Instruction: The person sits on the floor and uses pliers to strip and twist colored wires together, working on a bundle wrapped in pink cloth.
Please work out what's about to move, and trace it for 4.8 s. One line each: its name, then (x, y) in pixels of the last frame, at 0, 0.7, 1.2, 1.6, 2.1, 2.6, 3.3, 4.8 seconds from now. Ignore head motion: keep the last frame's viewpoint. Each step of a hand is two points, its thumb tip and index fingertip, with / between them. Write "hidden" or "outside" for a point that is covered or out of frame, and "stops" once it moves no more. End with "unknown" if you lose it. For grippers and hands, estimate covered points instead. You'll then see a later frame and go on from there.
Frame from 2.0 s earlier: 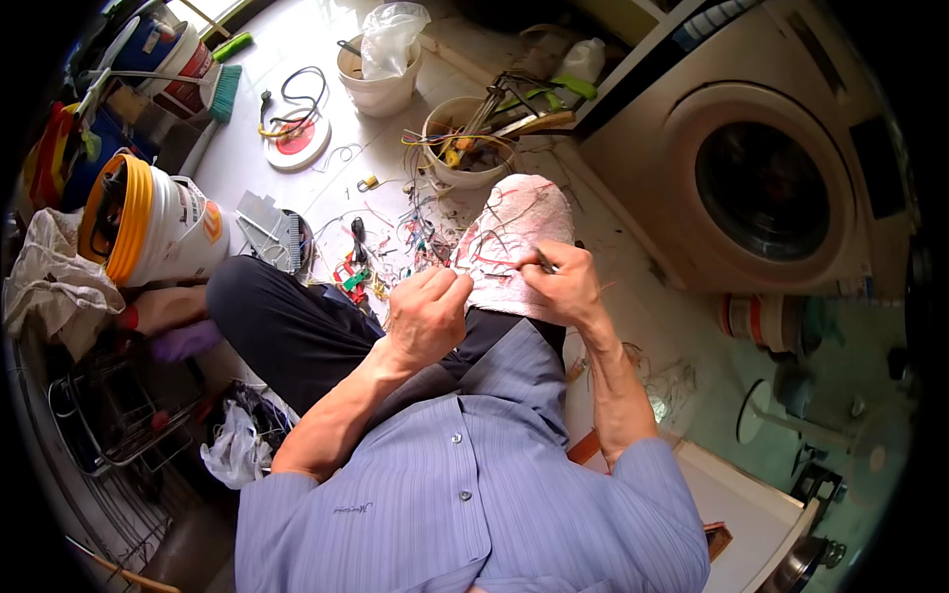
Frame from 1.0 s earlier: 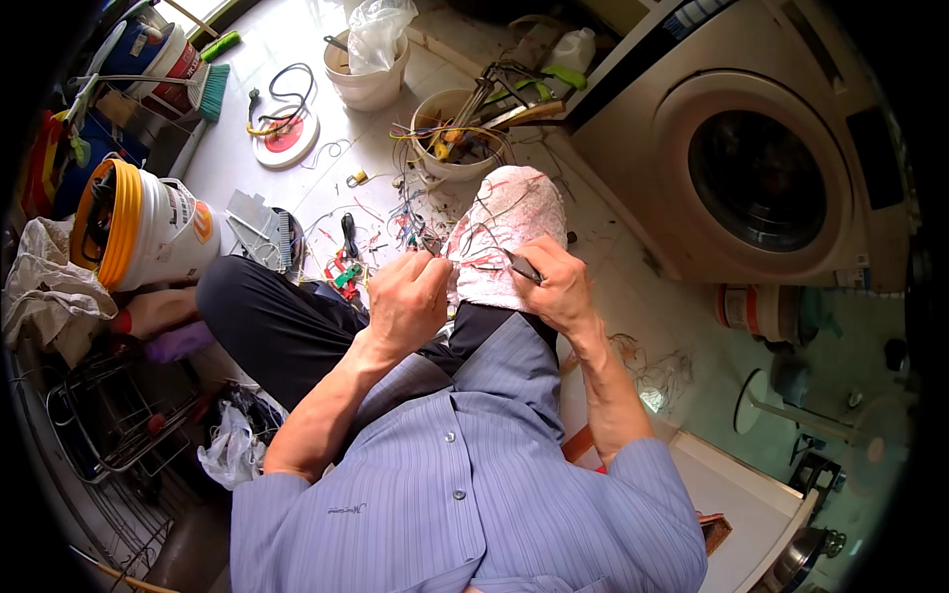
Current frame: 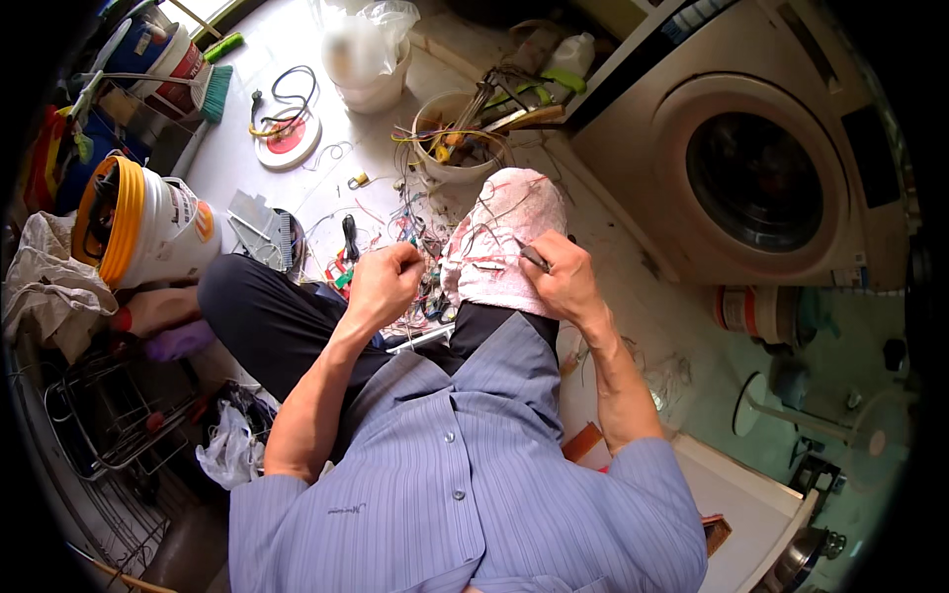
metal utility knife: (534, 256) (518, 253) (577, 228) (581, 207) (561, 234) (552, 232) (580, 223) (553, 248)
bundle of thin red wires: (463, 262) (493, 266) (514, 246) (523, 231) (535, 229) (516, 248) (527, 242) (529, 257)
left hand: (420, 264)/(418, 265) (484, 273)/(481, 265) (498, 257)/(496, 263) (492, 247)/(493, 257) (509, 241)/(511, 256) (501, 256)/(501, 265) (498, 251)/(499, 265) (522, 270)/(525, 259)
right hand: (524, 262)/(530, 255) (509, 263)/(512, 257) (580, 234)/(584, 227) (587, 201)/(581, 185) (529, 234)/(526, 239) (522, 238)/(523, 248) (556, 236)/(553, 239) (532, 260)/(528, 230)

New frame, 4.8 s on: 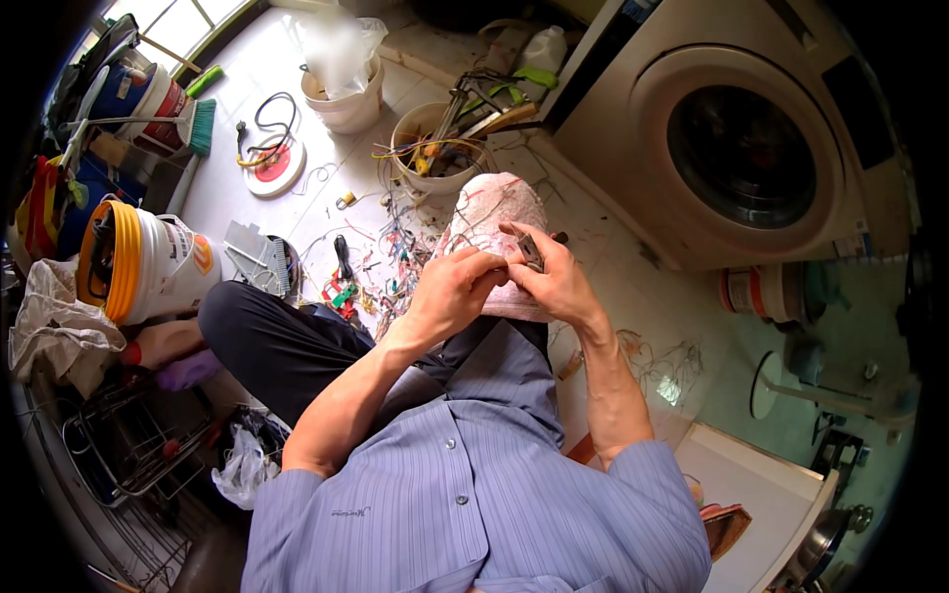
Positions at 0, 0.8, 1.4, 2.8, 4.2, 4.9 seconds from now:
metal utility knife: (531, 252) (531, 243) (540, 241) (506, 259) (516, 261) (518, 262)
bundle of thin red wires: (507, 264) (499, 257) (503, 257) (504, 248) (493, 254) (478, 249)
left hand: (501, 277)/(503, 266) (480, 271)/(490, 246) (484, 267)/(486, 264) (488, 257)/(491, 262) (466, 296)/(460, 301) (455, 306)/(449, 314)
right hand: (510, 267)/(505, 236) (517, 260)/(507, 245) (529, 242)/(527, 232) (513, 272)/(515, 253) (521, 274)/(523, 255) (521, 273)/(526, 253)

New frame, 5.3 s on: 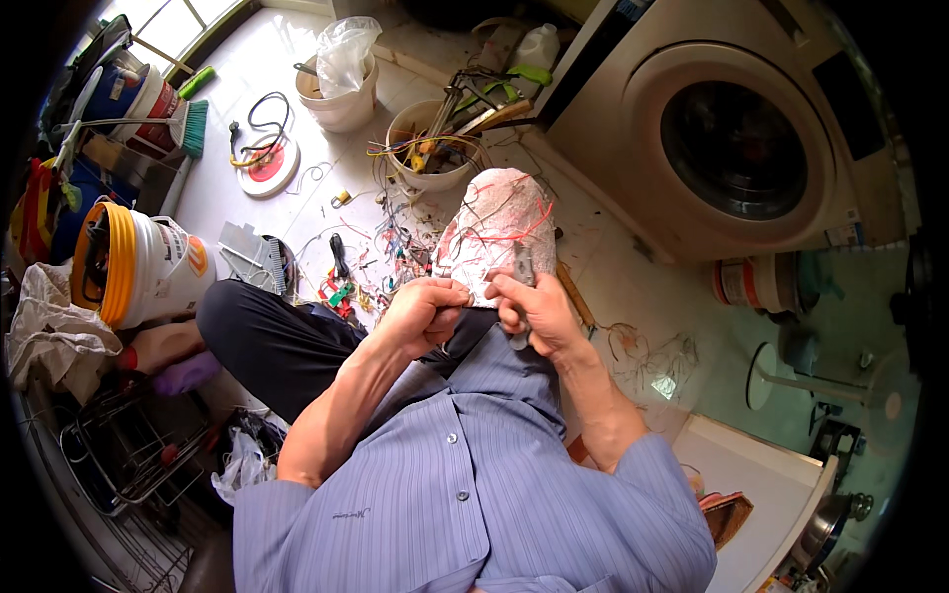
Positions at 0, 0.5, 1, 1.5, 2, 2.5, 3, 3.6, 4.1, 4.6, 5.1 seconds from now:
metal utility knife: (523, 270) (517, 264) (519, 254) (523, 283) (531, 278) (624, 233) (510, 269) (515, 268) (604, 239) (528, 268) (520, 267)
bundle of thin red wires: (479, 282) (485, 282) (485, 277) (502, 266) (499, 273) (473, 277) (476, 269) (469, 274) (455, 281) (463, 279) (493, 270)
left hand: (463, 290)/(456, 302) (464, 289)/(458, 303) (476, 291)/(476, 277) (485, 275)/(490, 285) (494, 280)/(491, 289) (471, 270)/(474, 283) (460, 269)/(465, 278) (453, 281)/(452, 281) (439, 288)/(438, 292) (443, 286)/(441, 280) (483, 279)/(484, 280)
right hand: (504, 274)/(496, 281) (490, 276)/(496, 289) (491, 269)/(497, 283) (516, 280)/(512, 261) (516, 276)/(514, 268) (596, 225)/(591, 223) (501, 267)/(502, 254) (513, 268)/(517, 266) (581, 231)/(583, 223) (524, 267)/(525, 261) (533, 263)/(523, 253)

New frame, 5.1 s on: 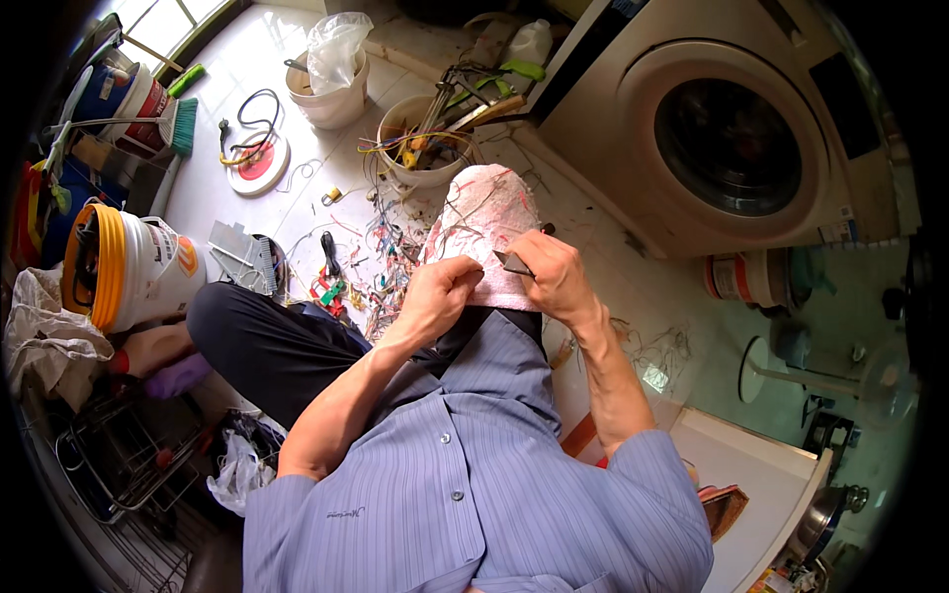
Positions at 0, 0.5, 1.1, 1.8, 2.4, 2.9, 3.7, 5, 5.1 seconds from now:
metal utility knife: (513, 264) (545, 259) (537, 263) (618, 235) (511, 277) (597, 254) (523, 272) (504, 257) (504, 259)
bundle of thin red wires: (486, 267) (508, 264) (505, 284) (486, 294) (483, 282) (462, 300) (489, 275) (496, 248) (495, 250)
left hand: (476, 276)/(477, 277) (490, 276)/(492, 285) (498, 279)/(492, 293) (484, 287)/(479, 300) (468, 283)/(470, 284) (463, 301)/(464, 309) (475, 280)/(478, 287) (482, 266)/(481, 265) (480, 269)/(479, 270)
right hand: (526, 260)/(516, 249) (529, 257)/(527, 259) (515, 275)/(516, 276) (583, 229)/(578, 231) (508, 284)/(504, 269) (573, 249)/(574, 241) (517, 263)/(517, 250) (511, 272)/(515, 256) (511, 271)/(515, 255)

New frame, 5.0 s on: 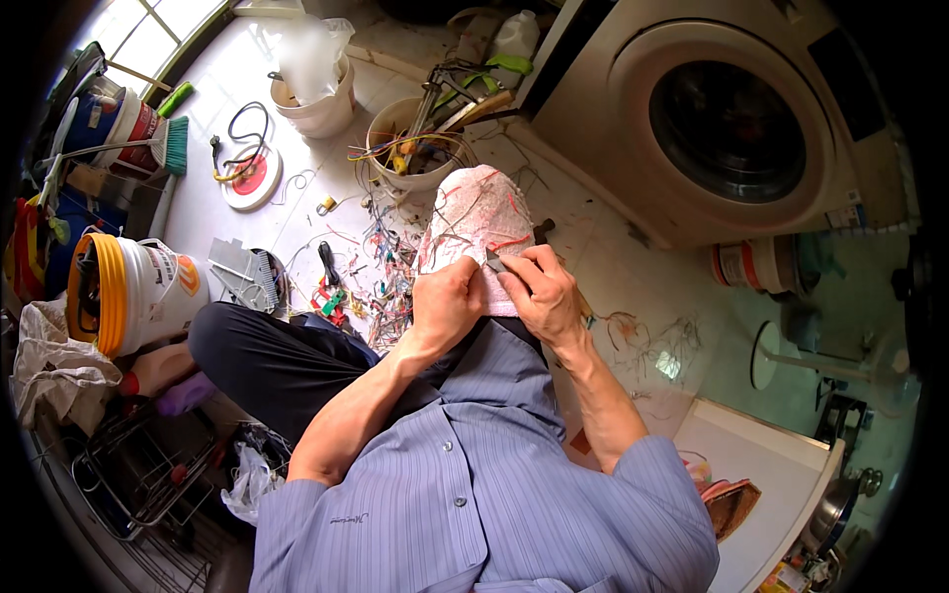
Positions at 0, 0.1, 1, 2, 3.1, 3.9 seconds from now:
metal utility knife: (497, 264) (496, 266) (501, 265) (501, 272) (502, 273) (520, 271)
bundle of thin red wires: (488, 255) (488, 257) (487, 259) (486, 269) (479, 276) (436, 304)
left hand: (475, 274)/(474, 273) (474, 277)/(472, 278) (471, 280)/(469, 283) (464, 294)/(463, 297) (459, 303)/(458, 310) (423, 318)/(422, 316)
right hand: (504, 279)/(508, 262) (505, 278)/(507, 262) (510, 278)/(512, 261) (506, 286)/(510, 268) (511, 286)/(514, 269) (525, 281)/(528, 264)

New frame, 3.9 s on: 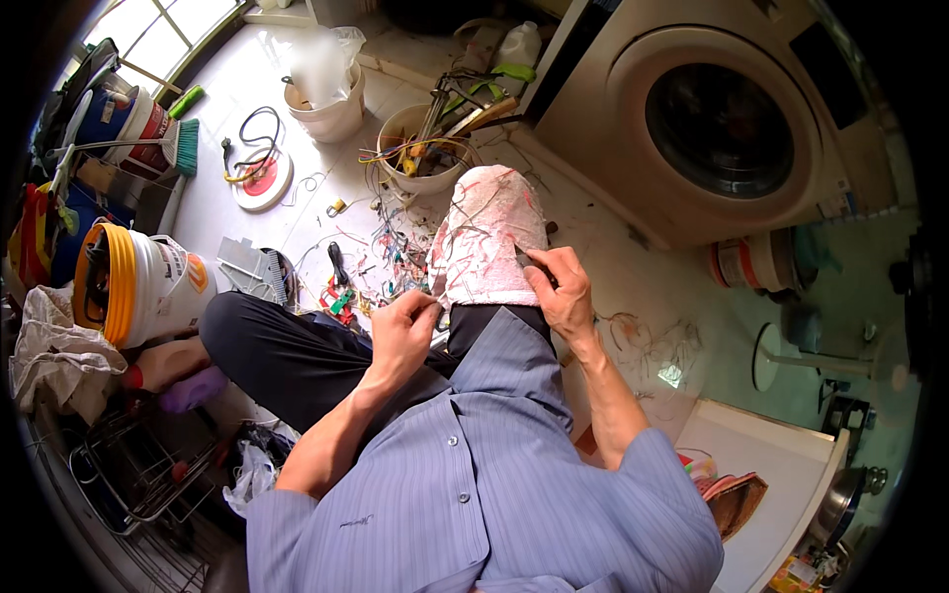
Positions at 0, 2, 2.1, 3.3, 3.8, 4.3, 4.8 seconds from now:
metal utility knife: (528, 262) (532, 261) (535, 255) (510, 274) (511, 271) (540, 264) (502, 275)
bundle of thin red wires: (448, 294) (494, 278) (494, 275) (484, 292) (474, 292) (461, 296) (457, 290)
left hand: (435, 307)/(435, 305) (477, 292)/(481, 288) (478, 292)/(482, 288) (468, 296)/(469, 293) (458, 299)/(458, 297) (442, 307)/(443, 309) (439, 289)/(443, 290)
right hand: (533, 271)/(535, 255) (509, 273)/(507, 274) (510, 273)/(507, 275) (498, 284)/(490, 276) (493, 282)/(487, 281) (509, 273)/(505, 267) (480, 302)/(477, 301)

